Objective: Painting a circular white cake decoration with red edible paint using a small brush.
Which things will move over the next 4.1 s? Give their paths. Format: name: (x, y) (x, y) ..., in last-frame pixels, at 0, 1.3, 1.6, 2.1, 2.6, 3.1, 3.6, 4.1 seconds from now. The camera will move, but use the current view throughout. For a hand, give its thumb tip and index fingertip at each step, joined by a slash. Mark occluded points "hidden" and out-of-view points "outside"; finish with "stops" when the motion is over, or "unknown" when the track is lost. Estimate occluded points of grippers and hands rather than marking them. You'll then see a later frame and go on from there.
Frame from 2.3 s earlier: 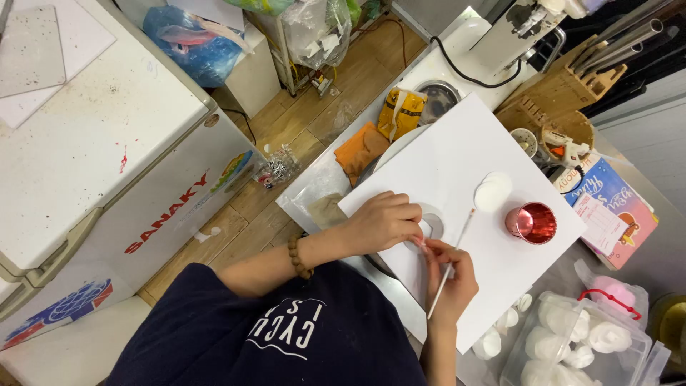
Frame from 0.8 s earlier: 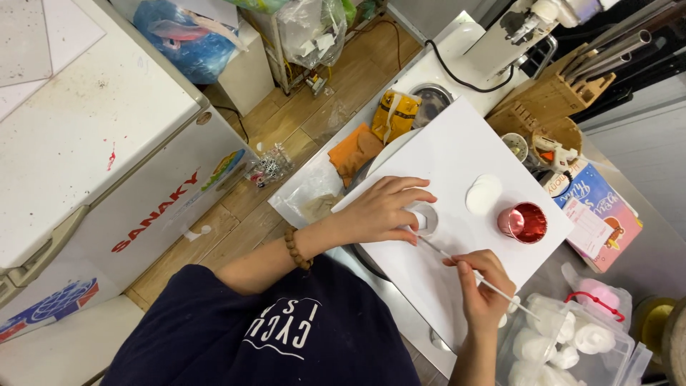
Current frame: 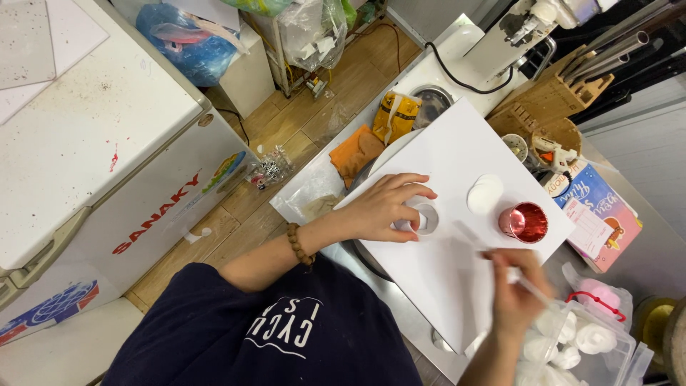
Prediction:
thin white paintbrush: (512, 272) (485, 259) (476, 260) (443, 246) (442, 262) (461, 244) (455, 228) (453, 225)
ring mold with white flower decoration: (419, 218) (415, 219) (408, 212) (404, 208) (411, 208) (410, 200) stops
thin white round petal: hidden hidden (412, 241) (412, 242) (414, 256) (414, 234) (406, 223) (406, 222)
left hand: (412, 241)/(404, 232) (413, 239)/(404, 235) (402, 227)/(398, 224) (394, 224)/(393, 209) (401, 205)/(403, 190) (405, 230)/(394, 227) (401, 213)/(391, 212) (401, 211)/(389, 212)
right hand: (497, 252)/(497, 252) (475, 249)/(472, 250) (470, 252)/(469, 242) (415, 247)/(438, 238) (414, 262)/(435, 257) (426, 240)/(454, 238) (425, 219)/(449, 222) (422, 216)/(445, 219)

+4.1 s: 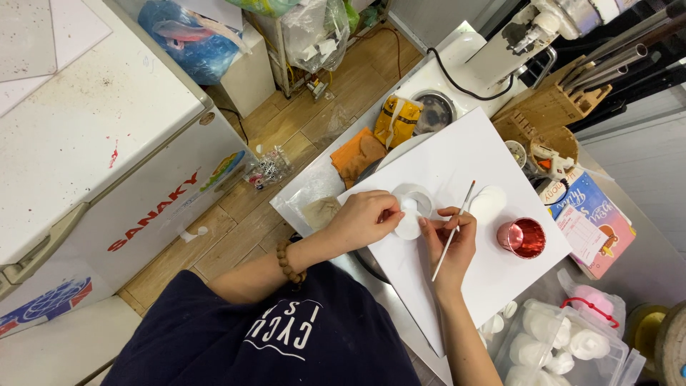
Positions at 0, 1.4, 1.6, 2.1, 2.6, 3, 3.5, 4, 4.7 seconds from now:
thin white paintbrush: (453, 231) (542, 246) (584, 258) (483, 270) (484, 268) (553, 254) (482, 273) (467, 267) (498, 245)
ring mold with white flower decoration: (412, 204) (416, 210) (416, 209) (419, 212) (418, 213) (417, 213) (417, 218) (416, 217) (418, 223)
left hand: (402, 216)/(390, 216) (412, 228)/(405, 223) (412, 227)/(404, 223) (415, 233)/(407, 229) (413, 234)/(406, 230) (414, 236)/(404, 230) (414, 242)/(404, 232) (413, 241)/(404, 232) (399, 232)/(403, 233)
right hand: (423, 221)/(446, 224) (532, 229)/(526, 228) (574, 237)/(559, 239) (477, 257)/(468, 251) (474, 254)/(464, 248) (557, 250)/(547, 247) (465, 257)/(462, 252) (446, 251)/(442, 247) (490, 230)/(486, 219)

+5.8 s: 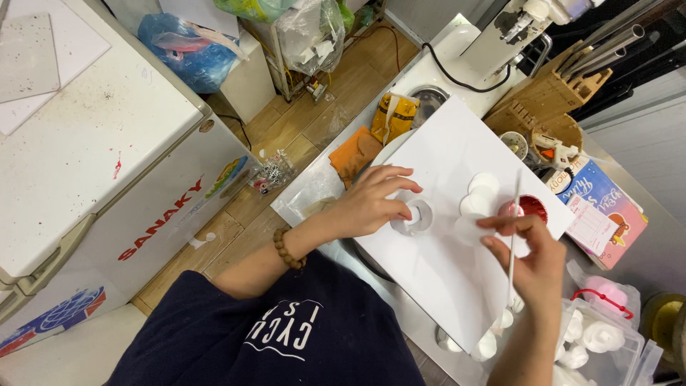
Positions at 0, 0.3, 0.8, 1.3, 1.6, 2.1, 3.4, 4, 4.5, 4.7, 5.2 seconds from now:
thin white paintbrush: (513, 236) (478, 239) (466, 247) (463, 244) (459, 244) (453, 246) (449, 228) (465, 222) (558, 255) (568, 264) (505, 229)
thin white round petal: (469, 231) (437, 242) (419, 234) (417, 232) (416, 233) (415, 234) (417, 220) hidden hidden hidden hidden
left hand: (407, 221)/(403, 219) (418, 240)/(409, 232) (412, 231)/(398, 226) (411, 225)/(395, 224) (410, 228)/(393, 226) (413, 232)/(407, 223) (411, 222)/(406, 217) (410, 217)/(403, 210) (409, 223)/(399, 217) (409, 230)/(411, 220) (392, 201)/(395, 193)
right hand: (484, 237)/(504, 236) (444, 240)/(467, 236) (437, 239)/(459, 243) (431, 236)/(455, 239) (427, 239)/(450, 240) (425, 238)/(442, 243) (430, 225)/(438, 230) (452, 229)/(447, 213) (552, 249)/(544, 251) (550, 250)/(546, 259) (486, 221)/(503, 208)

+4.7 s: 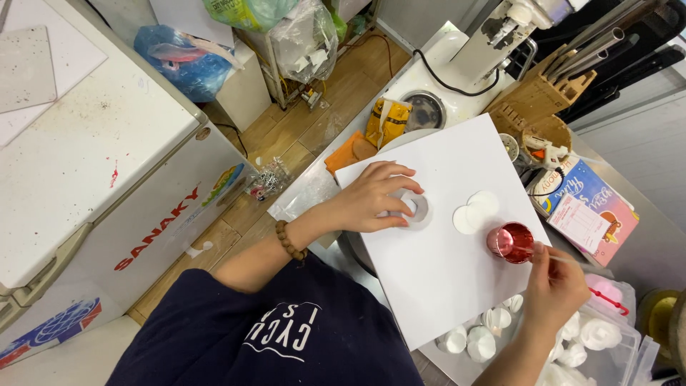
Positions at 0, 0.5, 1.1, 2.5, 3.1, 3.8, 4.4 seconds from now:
thin white paintbrush: (560, 258) (497, 226) (496, 214) (443, 231) (443, 229) (436, 236) (538, 256)
thin white round petal: hidden hidden (481, 206) (408, 227) (408, 228) (411, 219) hidden
left hand: (404, 228)/(405, 219) (386, 201)/(388, 193) (396, 218)/(395, 213) (400, 220)/(386, 220) (406, 232)/(409, 221) (405, 230)/(399, 219) (409, 230)/(399, 219)
right hand: (541, 245)/(538, 254) (478, 218)/(494, 205) (474, 219)/(494, 212) (421, 225)/(443, 225) (421, 225)/(442, 225) (423, 231)/(431, 236) (530, 246)/(521, 234)

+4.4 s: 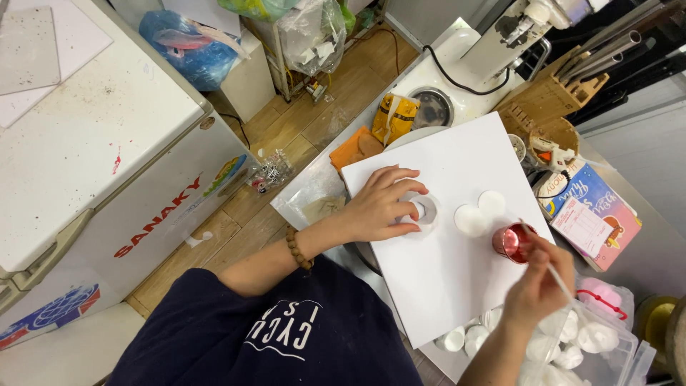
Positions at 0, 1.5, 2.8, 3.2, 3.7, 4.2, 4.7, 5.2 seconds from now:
thin white paintbrush: (548, 263) (449, 260) (552, 273) (563, 270) (459, 267) (463, 262) (482, 244) (464, 246)
left hand: (416, 231)/(406, 220) (407, 232)/(401, 226) (404, 233)/(397, 231) (405, 239)/(396, 233) (406, 245)/(394, 234) (405, 243)/(394, 233) (395, 240)/(387, 231) (402, 235)/(400, 228)
right hand: (540, 252)/(530, 240) (429, 234)/(432, 221) (523, 245)/(520, 239) (538, 245)/(538, 248) (428, 246)/(428, 243) (428, 243)/(427, 241) (462, 233)/(467, 226) (454, 232)/(455, 227)

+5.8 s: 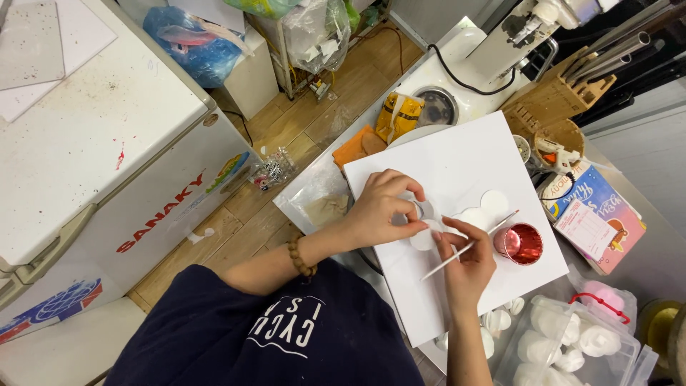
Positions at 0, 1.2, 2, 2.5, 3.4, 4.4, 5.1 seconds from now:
thin white paintbrush: (469, 246) (463, 231) (446, 225) (590, 280) (467, 272) (569, 268) (467, 259)
thin white round petal: (427, 235) (417, 226) (417, 216) hidden hidden hidden hidden
left hand: (422, 231)/(405, 228) (417, 230)/(410, 222) (411, 224)/(410, 214) (412, 222)/(405, 219) stops
right hand: (438, 236)/(454, 224) (431, 227)/(447, 227) (425, 224)/(437, 232) (582, 251)/(555, 253) (454, 247)/(450, 245) (540, 246)/(546, 257) (442, 239)/(439, 234)

